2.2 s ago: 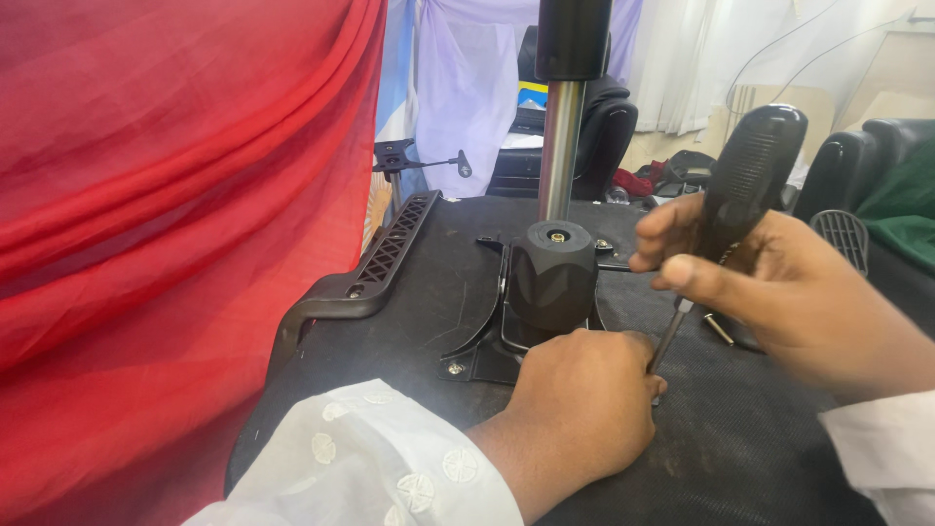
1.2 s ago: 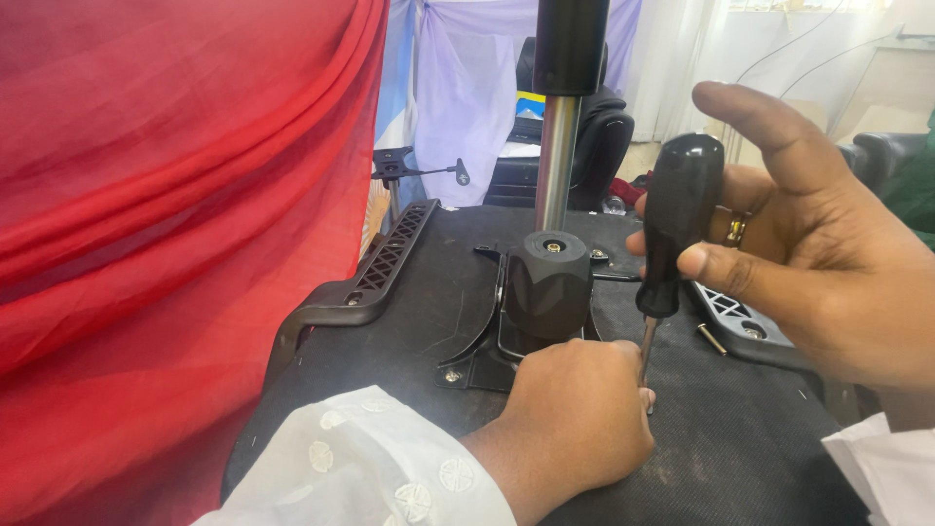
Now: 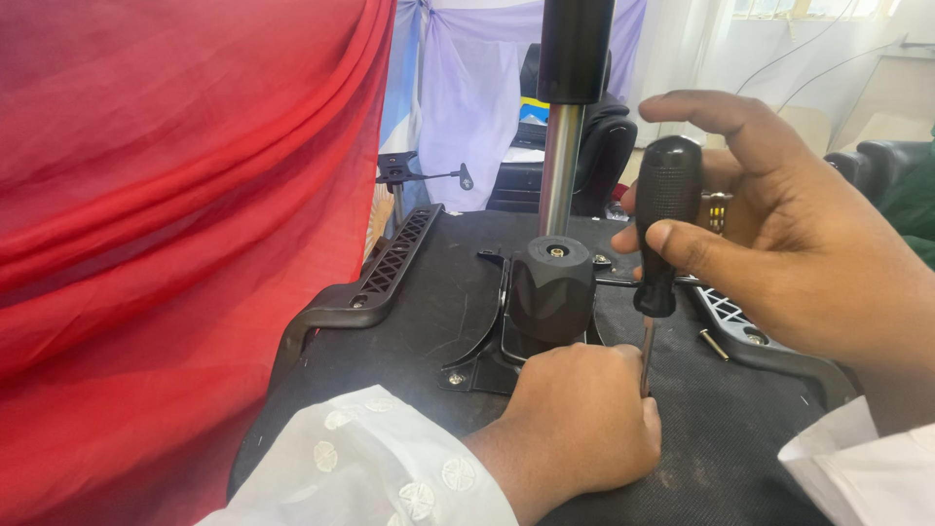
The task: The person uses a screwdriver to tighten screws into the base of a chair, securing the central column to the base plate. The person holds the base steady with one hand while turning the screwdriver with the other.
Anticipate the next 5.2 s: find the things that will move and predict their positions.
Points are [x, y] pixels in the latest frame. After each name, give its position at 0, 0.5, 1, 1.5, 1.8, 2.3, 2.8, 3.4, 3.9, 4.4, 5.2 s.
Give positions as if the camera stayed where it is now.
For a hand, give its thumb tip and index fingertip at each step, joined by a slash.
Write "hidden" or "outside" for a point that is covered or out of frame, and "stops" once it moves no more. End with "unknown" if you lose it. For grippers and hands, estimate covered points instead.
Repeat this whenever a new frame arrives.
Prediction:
black-handled screwdriver: [660, 260] [772, 246] [764, 272] [732, 261] [721, 254] [707, 249] [671, 251] [664, 263] [680, 267] [650, 264] [675, 261]
left hand: [646, 409]/[619, 401] [640, 422]/[622, 406] [642, 414]/[621, 408] [649, 407]/[625, 404] [654, 415]/[629, 410] [650, 402]/[623, 398] [646, 406]/[618, 393] [650, 407]/[622, 402] [656, 414]/[627, 409] [662, 413]/[628, 403] [671, 416]/[634, 411]
right hand: [662, 241]/[647, 124] [822, 189]/[848, 96] [813, 211]/[824, 138] [766, 194]/[813, 127] [731, 200]/[774, 129] [725, 196]/[750, 109] [698, 200]/[680, 117] [690, 188]/[682, 152] [666, 167]/[686, 158] [625, 130]/[634, 178] [647, 165]/[629, 157]

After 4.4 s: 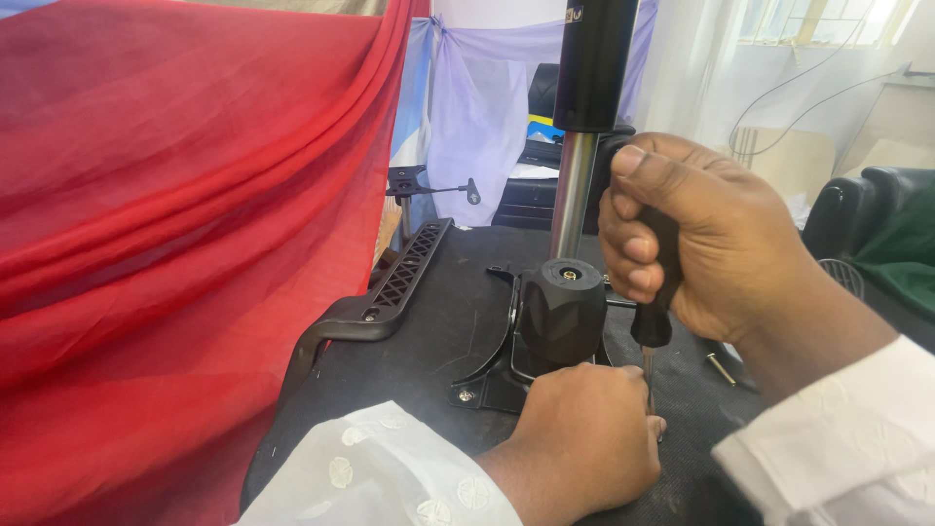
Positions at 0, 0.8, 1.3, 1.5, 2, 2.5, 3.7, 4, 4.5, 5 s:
black-handled screwdriver: [656, 285] [680, 282] [667, 286] [676, 290] [664, 284] [664, 282] [675, 287] stops
right hand: [636, 155]/[642, 201] [655, 187]/[637, 179] [647, 172]/[621, 173] [660, 196]/[636, 188] [624, 192]/[610, 192] [639, 168]/[617, 163] [689, 188]/[662, 175] [655, 193]/[635, 182] [659, 251]/[657, 196] [648, 271]/[659, 184]

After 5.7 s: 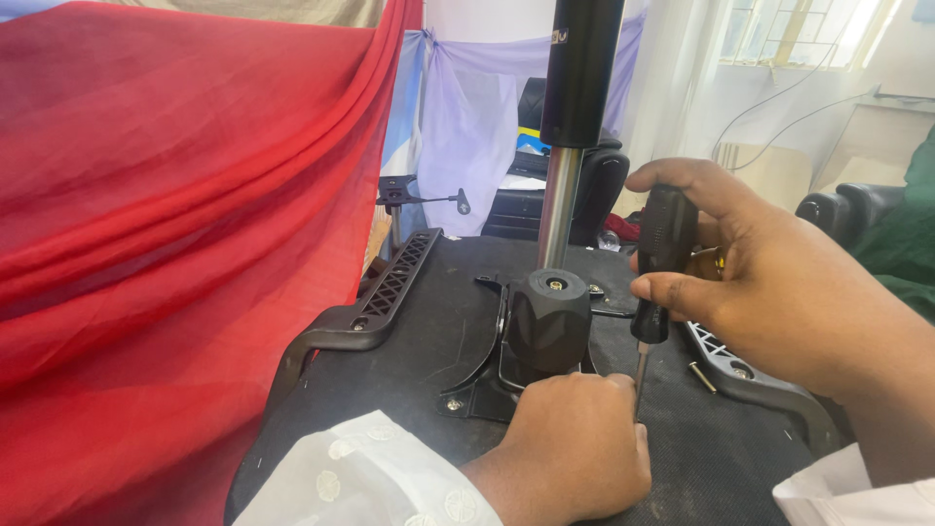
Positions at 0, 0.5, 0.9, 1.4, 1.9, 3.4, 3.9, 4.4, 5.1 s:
right hand: [644, 287]/[640, 195] [634, 289]/[668, 187] [642, 287]/[613, 177] [646, 283]/[682, 192] [635, 263]/[685, 180] [642, 290]/[678, 181] [651, 253]/[654, 166] [634, 259]/[670, 176] [650, 255]/[657, 125]

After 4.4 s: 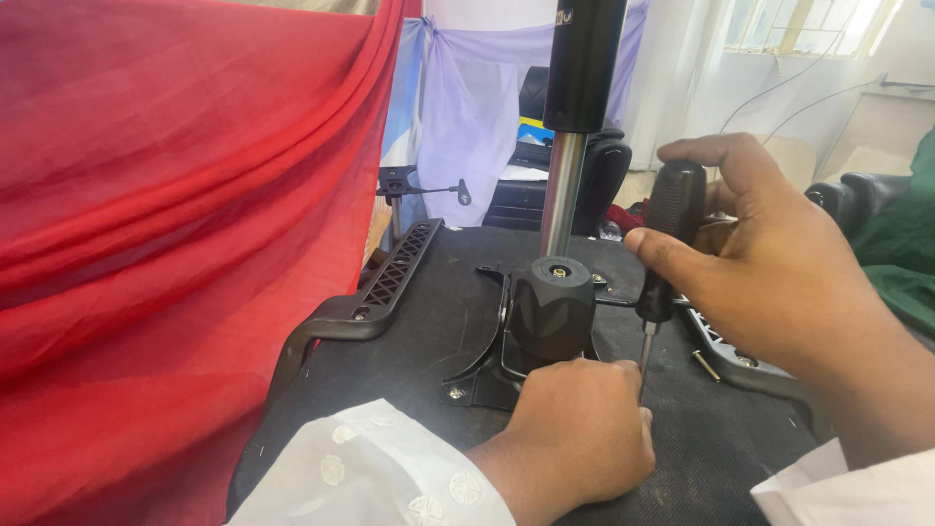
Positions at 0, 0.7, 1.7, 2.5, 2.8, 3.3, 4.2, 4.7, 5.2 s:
black-handled screwdriver: [663, 272] [664, 263] [660, 263] [668, 266] [667, 262] [674, 267] [731, 288] [737, 280] [721, 274]
left hand: [644, 419]/[617, 407] [648, 413]/[619, 404] [657, 412]/[625, 405] [658, 413]/[624, 401] [654, 412]/[624, 402] [650, 422]/[624, 406] [626, 438]/[622, 423] [645, 420]/[627, 413] [657, 424]/[626, 417]
right hand: [642, 245]/[679, 161] [659, 240]/[667, 109] [654, 261]/[647, 138] [649, 268]/[674, 157] [654, 244]/[662, 136] [655, 258]/[697, 149] [757, 252]/[756, 212] [761, 252]/[791, 197] [723, 262]/[783, 164]

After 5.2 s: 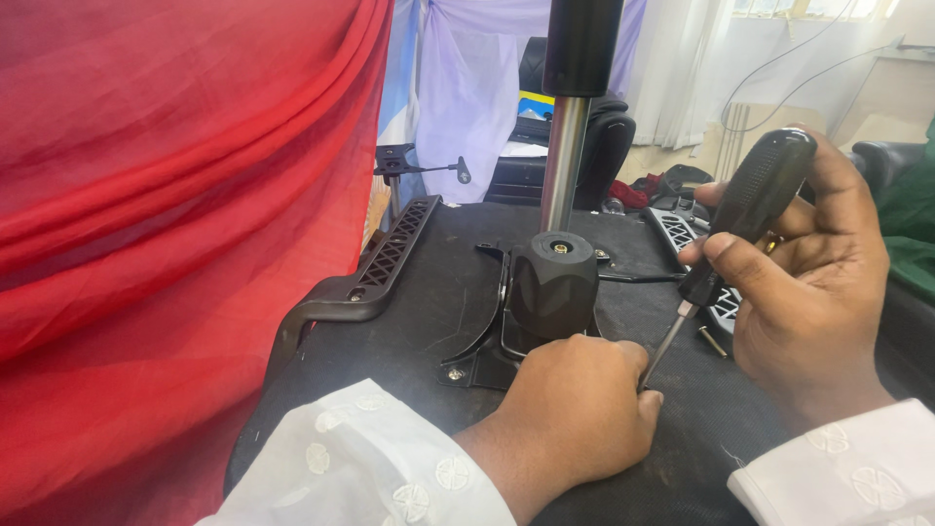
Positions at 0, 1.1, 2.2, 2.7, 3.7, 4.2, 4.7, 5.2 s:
black-handled screwdriver: [720, 251] [690, 252] [681, 253] [673, 250] [676, 254] [708, 250] [689, 256] [700, 255]
right hand: [722, 238]/[785, 134] [677, 272]/[679, 194] [651, 272]/[652, 247] [665, 283]/[647, 257] [663, 291]/[646, 259] [675, 280]/[668, 253] [677, 284]/[663, 258] [706, 283]/[656, 250]

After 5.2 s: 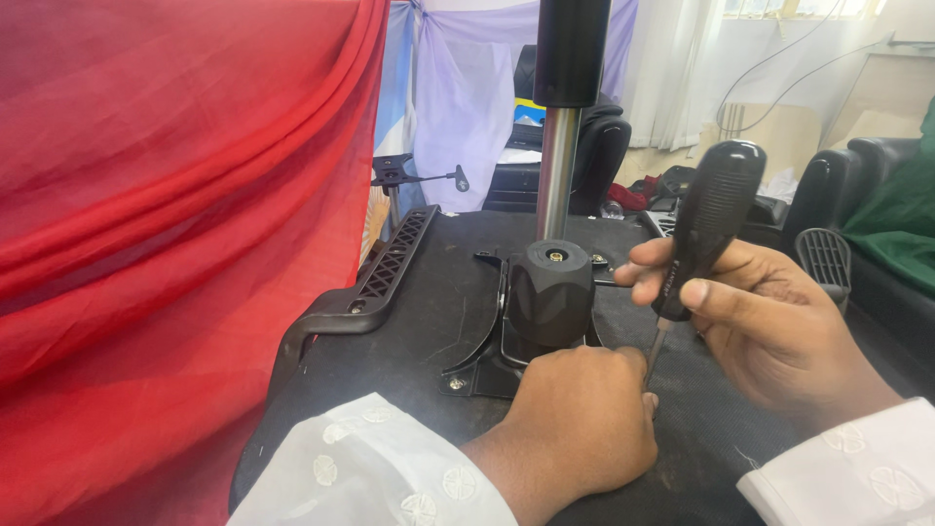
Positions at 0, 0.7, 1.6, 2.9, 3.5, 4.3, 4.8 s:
black-handled screwdriver: [690, 260] [710, 249] [723, 252] [693, 153] [672, 170] stops
left hand: [652, 406]/[625, 399] [652, 400]/[621, 395] [579, 300]/[576, 309] [474, 273]/[479, 275] [500, 291]/[495, 296] [504, 295]/[501, 297] [503, 298]/[499, 296]
right hand: [695, 287]/[647, 256] [650, 265]/[664, 274] [743, 213]/[712, 219] [678, 132]/[673, 133] [660, 162]/[660, 159] [648, 172]/[653, 170] [642, 186]/[657, 183]

